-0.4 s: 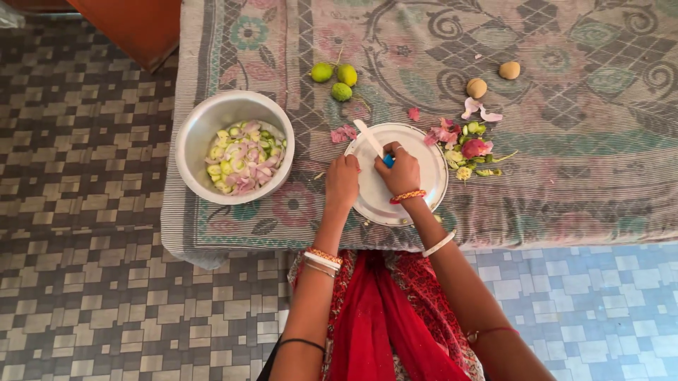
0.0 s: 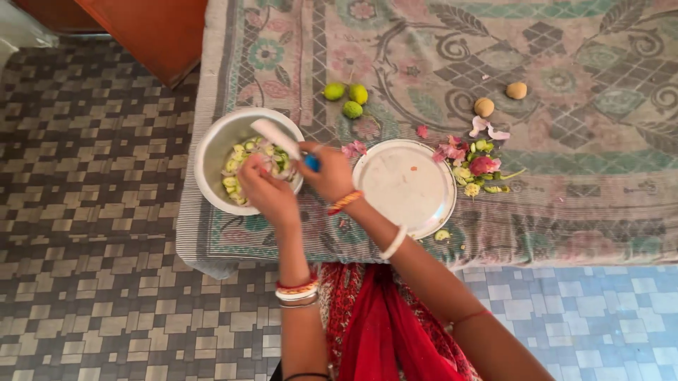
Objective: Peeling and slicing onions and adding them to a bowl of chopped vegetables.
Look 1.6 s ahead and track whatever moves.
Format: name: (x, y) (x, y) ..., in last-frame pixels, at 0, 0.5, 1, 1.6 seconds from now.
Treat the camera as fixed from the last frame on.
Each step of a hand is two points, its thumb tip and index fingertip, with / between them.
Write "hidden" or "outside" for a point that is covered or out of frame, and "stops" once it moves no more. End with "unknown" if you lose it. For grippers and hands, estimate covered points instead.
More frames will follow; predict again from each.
knife with blue handle: (286, 143) (379, 152) (452, 150) (484, 89)
left hand: (263, 168)/(260, 162) (378, 174)/(376, 168) (433, 188)/(436, 181) (433, 181)/(436, 173)
right hand: (295, 163)/(299, 144) (379, 170)/(384, 163) (448, 163)/(450, 158) (480, 100)/(490, 89)

